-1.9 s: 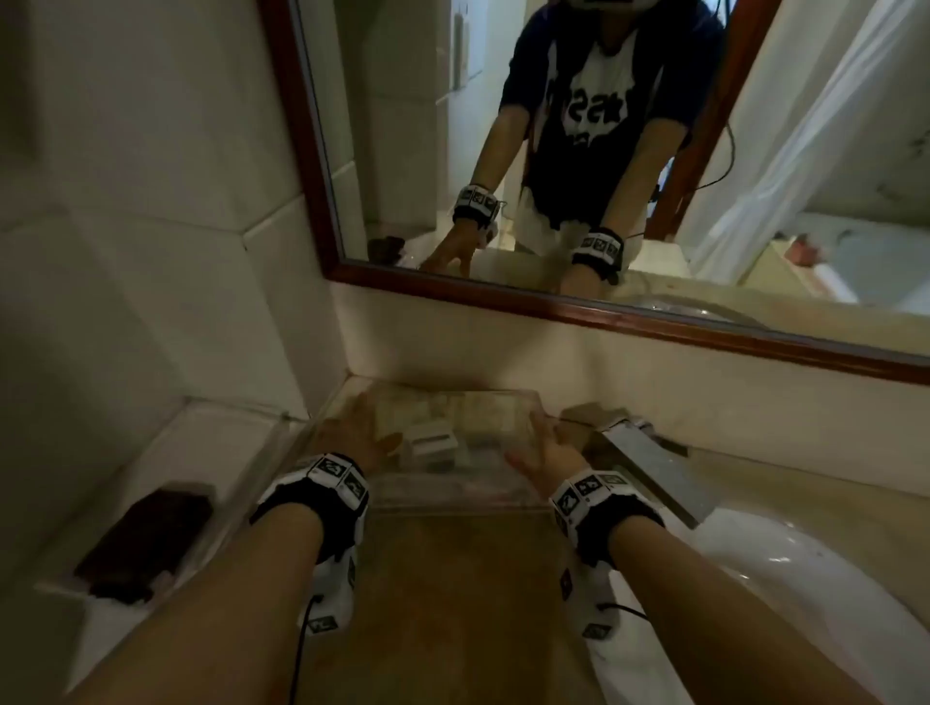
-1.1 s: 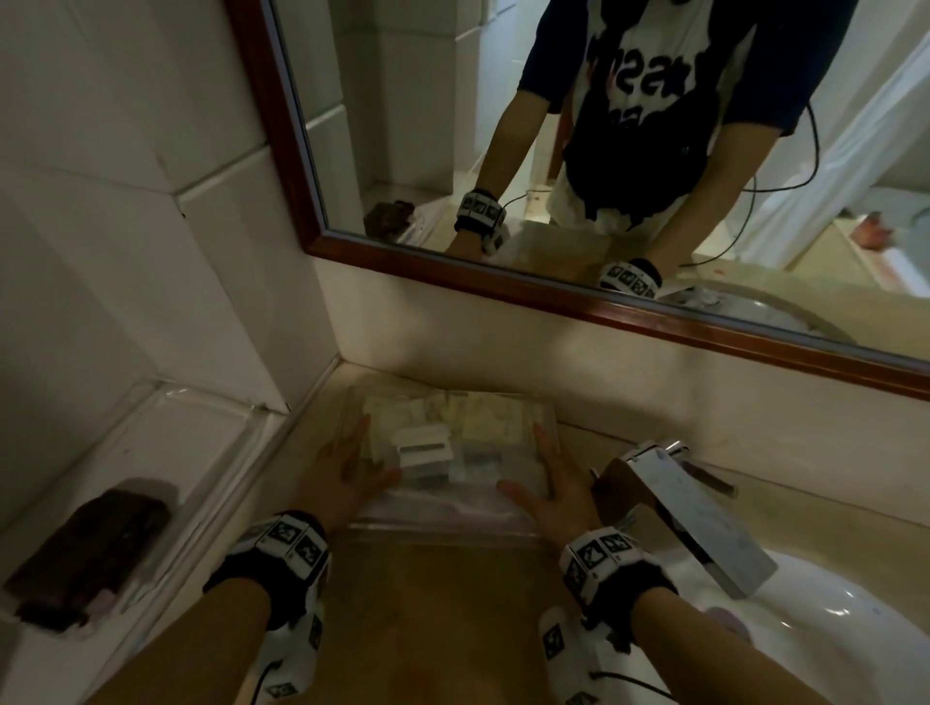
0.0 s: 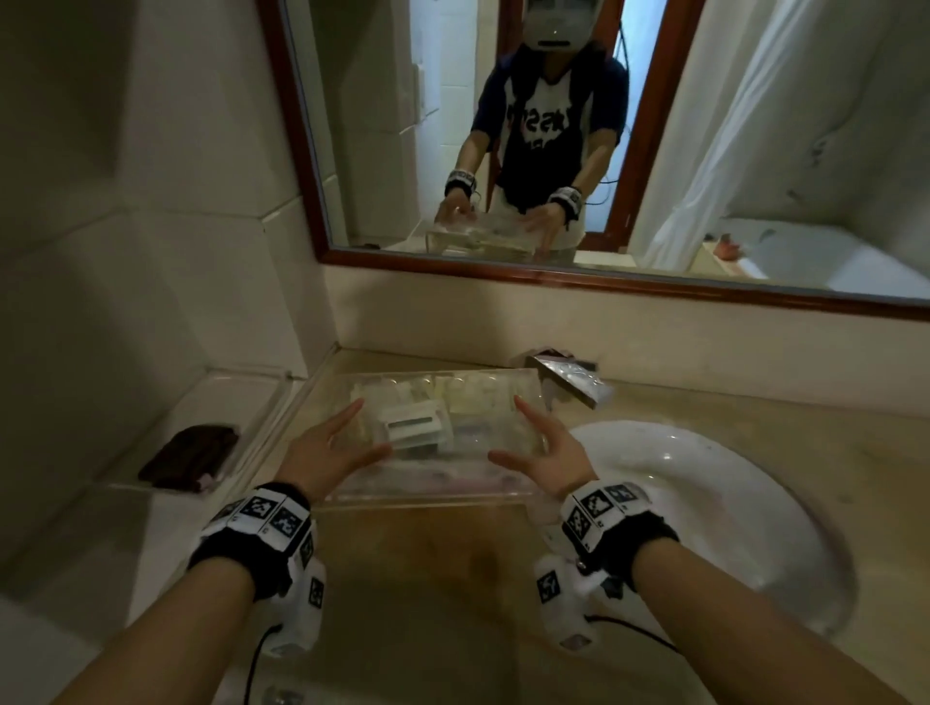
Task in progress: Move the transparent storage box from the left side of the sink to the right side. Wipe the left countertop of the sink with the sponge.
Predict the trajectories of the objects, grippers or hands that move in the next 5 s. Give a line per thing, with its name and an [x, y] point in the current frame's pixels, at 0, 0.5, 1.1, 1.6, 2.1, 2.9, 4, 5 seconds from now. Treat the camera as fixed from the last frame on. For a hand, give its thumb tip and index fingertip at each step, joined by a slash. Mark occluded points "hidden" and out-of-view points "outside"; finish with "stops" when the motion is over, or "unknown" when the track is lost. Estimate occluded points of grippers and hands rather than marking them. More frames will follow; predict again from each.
transparent storage box: [436, 433] [710, 529] outside outside outside outside hidden hidden
dark brown sponge: [190, 456] [190, 456] [190, 456] [190, 456] [190, 456] [190, 456] [202, 449] [342, 390]
left hand: [395, 447]/[363, 396] [629, 517]/[586, 448] outside outside outside [647, 453]/[654, 445] [186, 446]/[174, 447] [347, 376]/[329, 376]
right hand: [488, 451]/[515, 394] [743, 549]/[757, 483] outside outside outside [742, 454]/[737, 458] [453, 435]/[418, 413] [435, 436]/[439, 401]

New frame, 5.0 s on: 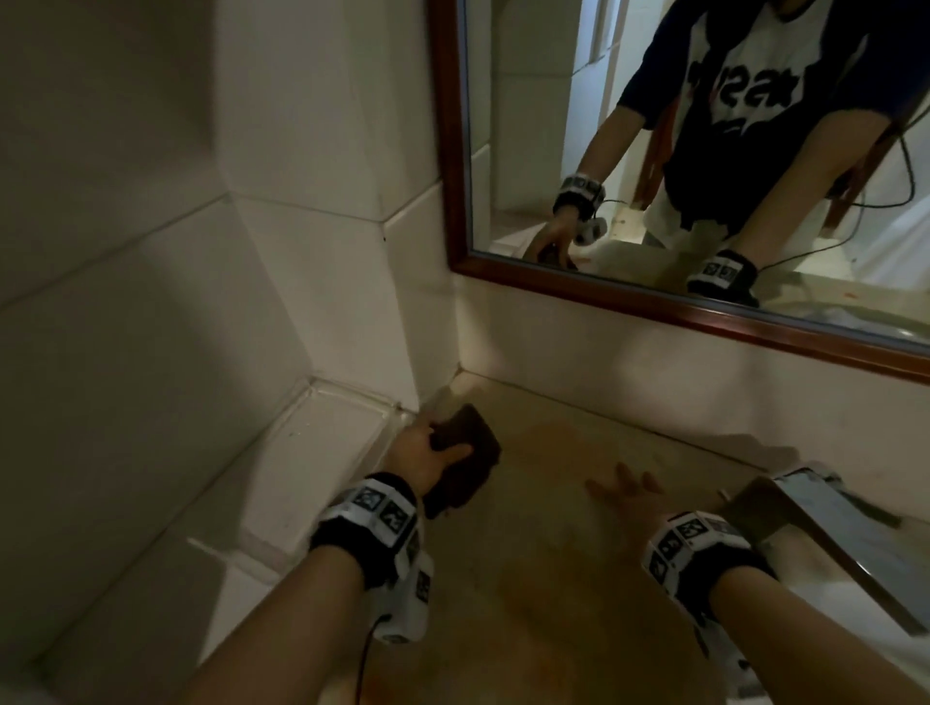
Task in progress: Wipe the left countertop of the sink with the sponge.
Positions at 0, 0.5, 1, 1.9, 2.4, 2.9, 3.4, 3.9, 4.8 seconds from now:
dark brown sponge: [459, 456] [482, 471] [498, 378] [484, 388] [481, 455] [469, 428] [444, 483] [460, 623] [344, 685]
left hand: [468, 447]/[445, 433] [484, 503]/[483, 458] [502, 399]/[500, 367] [478, 403]/[485, 386] [488, 482]/[496, 452] [475, 449]/[476, 426] [451, 495]/[461, 454] [456, 627]/[471, 587] [365, 651]/[371, 599]
right hand: [575, 540]/[583, 477] [621, 548]/[597, 463] [627, 550]/[592, 465] [615, 540]/[592, 466] [622, 558]/[591, 461] [627, 554]/[591, 464] [611, 553]/[607, 499] [625, 576]/[622, 525] outside/[628, 666]

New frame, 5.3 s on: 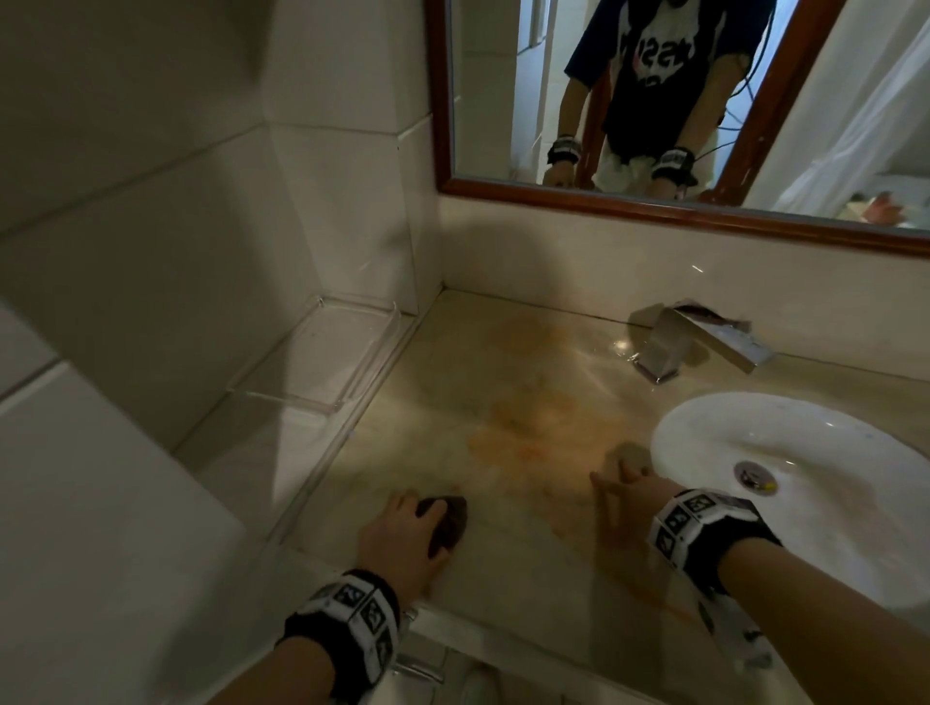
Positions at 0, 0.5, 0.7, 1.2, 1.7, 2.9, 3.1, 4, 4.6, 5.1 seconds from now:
dark brown sponge: [439, 523] [376, 495] [430, 519] [468, 571] [506, 545] [442, 518] [445, 512] [449, 470] [506, 425] [522, 435]
left hand: [454, 573]/[442, 527] [405, 504]/[362, 501] [465, 531]/[421, 512] [407, 561]/[409, 501] [394, 586]/[399, 501] [408, 542]/[395, 459] [405, 543]/[393, 461] [429, 514]/[408, 434] [421, 522]/[407, 432] [422, 525]/[408, 432]
right hand: [615, 520]/[590, 468] [627, 538]/[599, 479] [615, 520]/[598, 499] [457, 580]/[462, 524] [512, 561]/[489, 530] [455, 529]/[420, 498] [437, 537]/[415, 502] [455, 489]/[431, 465] [503, 436]/[489, 415] [526, 455]/[501, 434]

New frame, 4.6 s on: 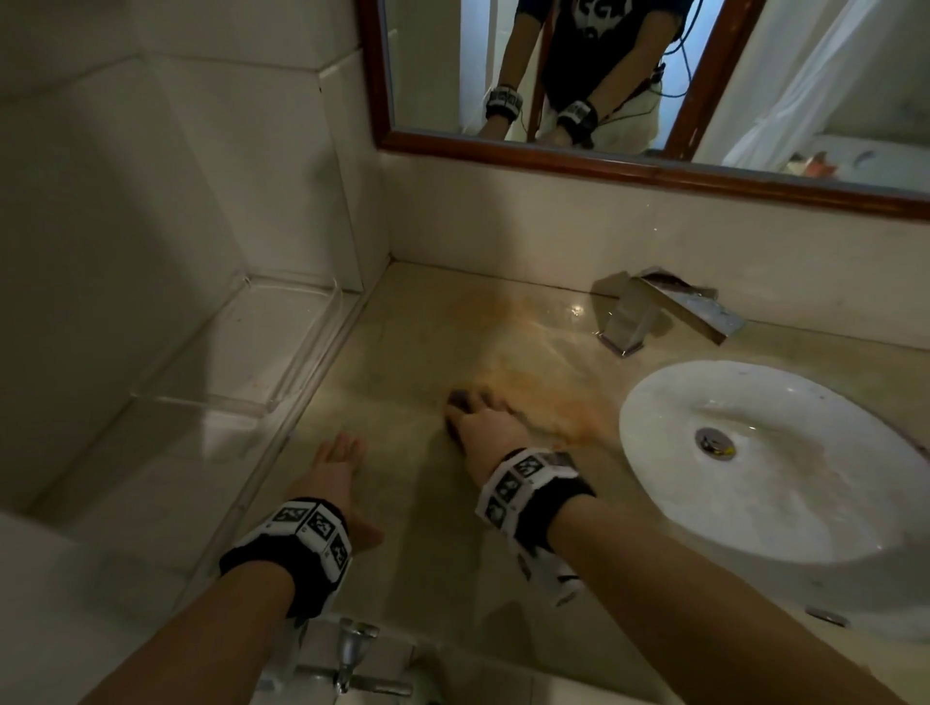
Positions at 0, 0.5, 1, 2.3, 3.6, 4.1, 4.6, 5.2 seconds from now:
dark brown sponge: [468, 416] [486, 424] [476, 384] [494, 357] hidden [456, 336] [459, 331] [454, 295]
left hand: [378, 530]/[358, 429] [380, 534]/[358, 429] [400, 439]/[383, 384] [404, 390]/[386, 343] [410, 350]/[390, 314] [409, 350]/[386, 310] [481, 341]/[493, 314] [470, 311]/[473, 289]
right hand: [465, 429]/[449, 405] [491, 447]/[463, 424] [481, 395]/[459, 376] [492, 368]/[492, 353] [523, 336]/[525, 341] [484, 302]/[491, 297] [571, 367]/[555, 329] [565, 367]/[553, 335]

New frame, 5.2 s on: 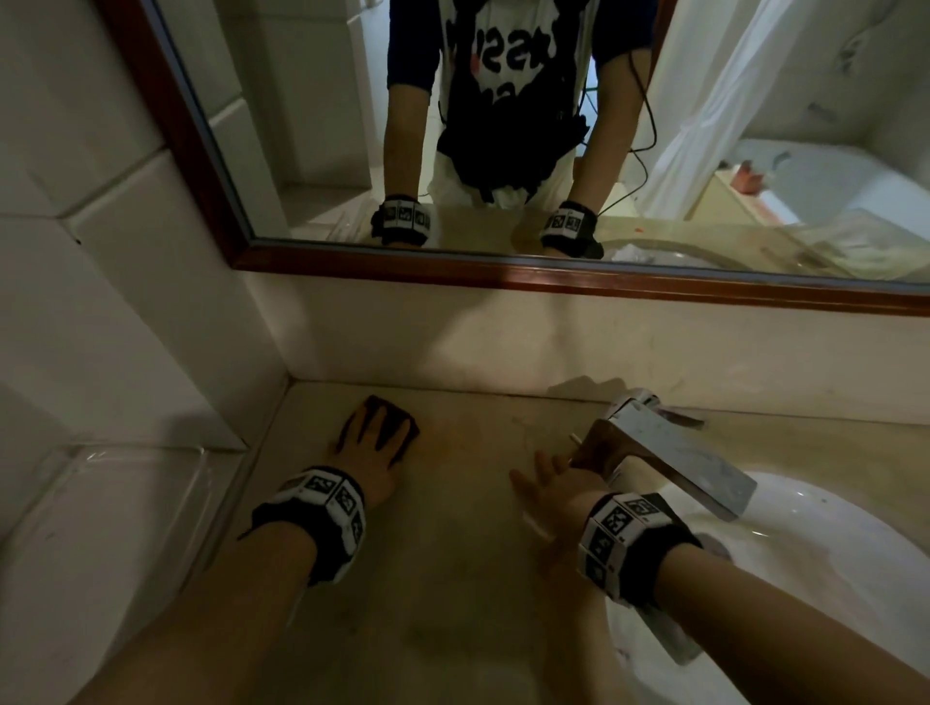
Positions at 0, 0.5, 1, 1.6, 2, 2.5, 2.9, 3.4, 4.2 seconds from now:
dark brown sponge: [378, 432] [432, 468] [438, 445] [446, 418] [501, 491] [494, 433] [522, 481] [509, 418] [521, 481]
left hand: [399, 457]/[402, 417] [416, 487]/[453, 453] [437, 470]/[466, 434] [450, 444]/[473, 406] [504, 500]/[517, 471] [493, 472]/[514, 422] [516, 497]/[541, 463] [514, 443]/[526, 398] [536, 517]/[544, 459]
right hand: [530, 530]/[510, 472] [542, 555]/[506, 471] [549, 543]/[508, 469] [532, 514]/[515, 460] [576, 588]/[562, 516] [576, 599]/[559, 501] [582, 594]/[559, 501] [583, 596]/[559, 502] [636, 552]/[608, 506]

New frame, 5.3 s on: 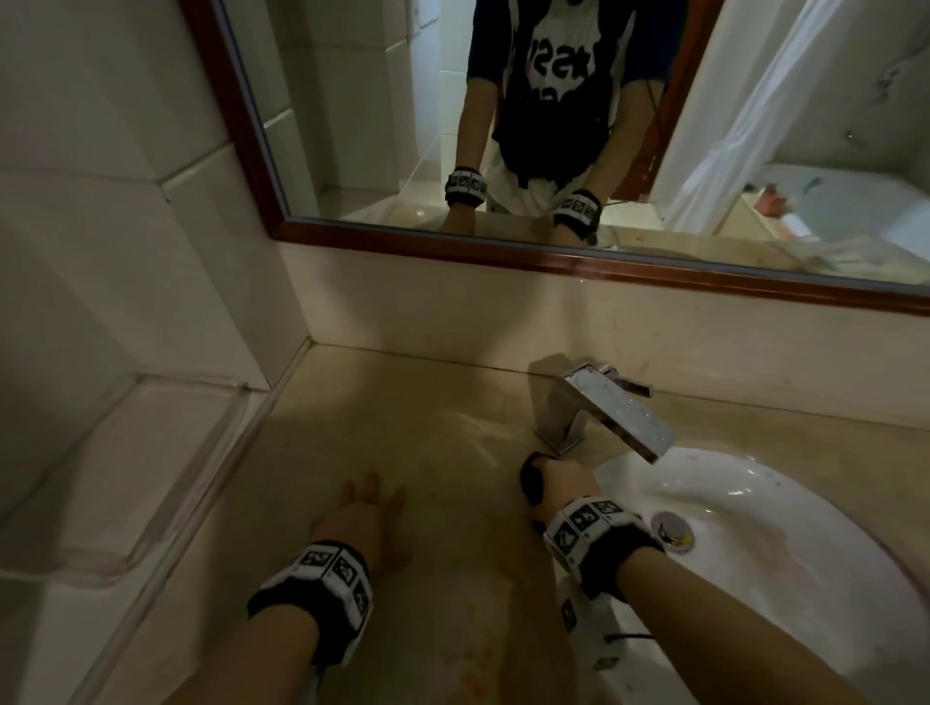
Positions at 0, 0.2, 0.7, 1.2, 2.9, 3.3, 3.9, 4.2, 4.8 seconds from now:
dark brown sponge: [539, 480] [482, 507] [501, 526] [451, 579] [545, 583] outside [586, 625] outside [629, 696]
left hand: [403, 555]/[404, 488] [385, 530]/[400, 486] [380, 548]/[400, 489] [377, 550]/[402, 486] outside/[374, 582] outside/[374, 580] outside/[372, 573] outside/[423, 639] outside/[429, 640]
right hand: [542, 492]/[538, 476] [490, 540]/[461, 490] [507, 554]/[474, 508] [464, 614]/[424, 583] [551, 601]/[529, 547] outside [601, 646]/[569, 577] outside outside/[584, 664]

